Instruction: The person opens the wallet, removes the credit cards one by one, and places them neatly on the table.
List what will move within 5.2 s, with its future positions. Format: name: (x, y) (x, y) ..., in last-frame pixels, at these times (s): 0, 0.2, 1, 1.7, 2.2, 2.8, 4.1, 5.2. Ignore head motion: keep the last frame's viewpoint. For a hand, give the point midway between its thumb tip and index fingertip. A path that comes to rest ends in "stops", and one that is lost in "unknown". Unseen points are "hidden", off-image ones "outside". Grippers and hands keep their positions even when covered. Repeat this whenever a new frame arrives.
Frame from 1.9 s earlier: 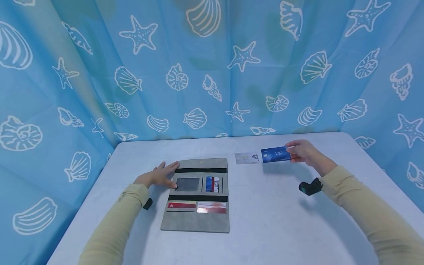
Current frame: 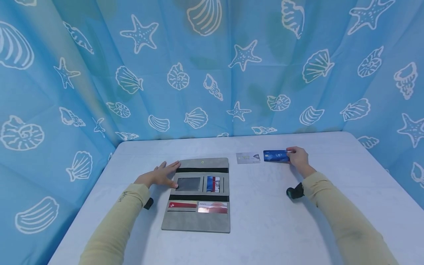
right hand: (289, 150) (288, 151) (282, 155) (283, 155) (271, 158) (246, 165) (220, 180) (221, 180)

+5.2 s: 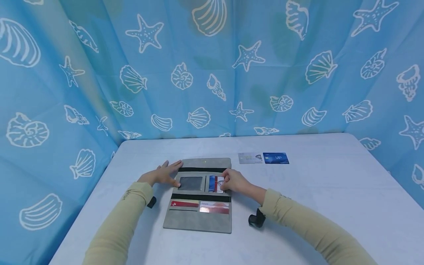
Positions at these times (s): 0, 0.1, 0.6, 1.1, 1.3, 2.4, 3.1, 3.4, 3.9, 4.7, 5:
silver card with diamond picture: (221, 184) (220, 184) (222, 184) (225, 185) (227, 184) (236, 180) (250, 173) (258, 171) (272, 165) (292, 151) (297, 151)
right hand: (223, 180) (224, 180) (228, 180) (234, 180) (236, 181) (248, 174) (263, 167) (270, 164) (285, 159) (304, 148) (309, 149)

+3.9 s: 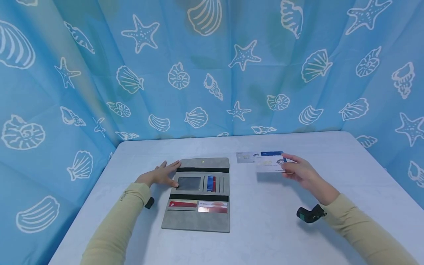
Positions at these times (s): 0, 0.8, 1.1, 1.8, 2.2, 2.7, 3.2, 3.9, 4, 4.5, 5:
silver card with diamond picture: (270, 163) (289, 149) (294, 150) (300, 152) (299, 156) stops
right hand: (282, 158) (301, 147) (306, 147) (311, 149) (310, 153) (308, 155) (308, 156) (307, 152) (305, 151) (289, 146) (267, 151)

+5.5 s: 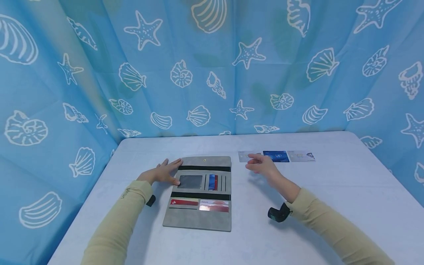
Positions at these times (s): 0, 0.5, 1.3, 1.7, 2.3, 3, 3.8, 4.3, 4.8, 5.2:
right hand: (249, 158) (233, 168) (219, 176) (219, 178) (218, 179) (219, 177) (224, 176) (226, 178) (228, 176) (233, 176)

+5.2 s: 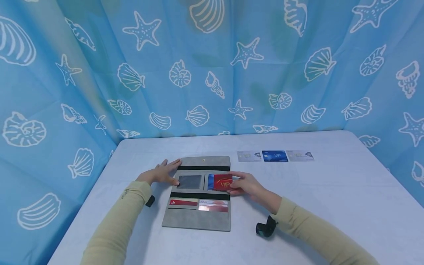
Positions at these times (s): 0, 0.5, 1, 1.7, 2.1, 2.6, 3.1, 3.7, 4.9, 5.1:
red VIP card: (223, 183) (227, 180) (240, 175) (261, 168) (274, 162) (287, 157) (303, 150) (318, 147) (329, 156) (330, 156)
right hand: (233, 176) (242, 174) (254, 170) (275, 162) (287, 156) (300, 152) (316, 147) (329, 146) (343, 157) (343, 158)

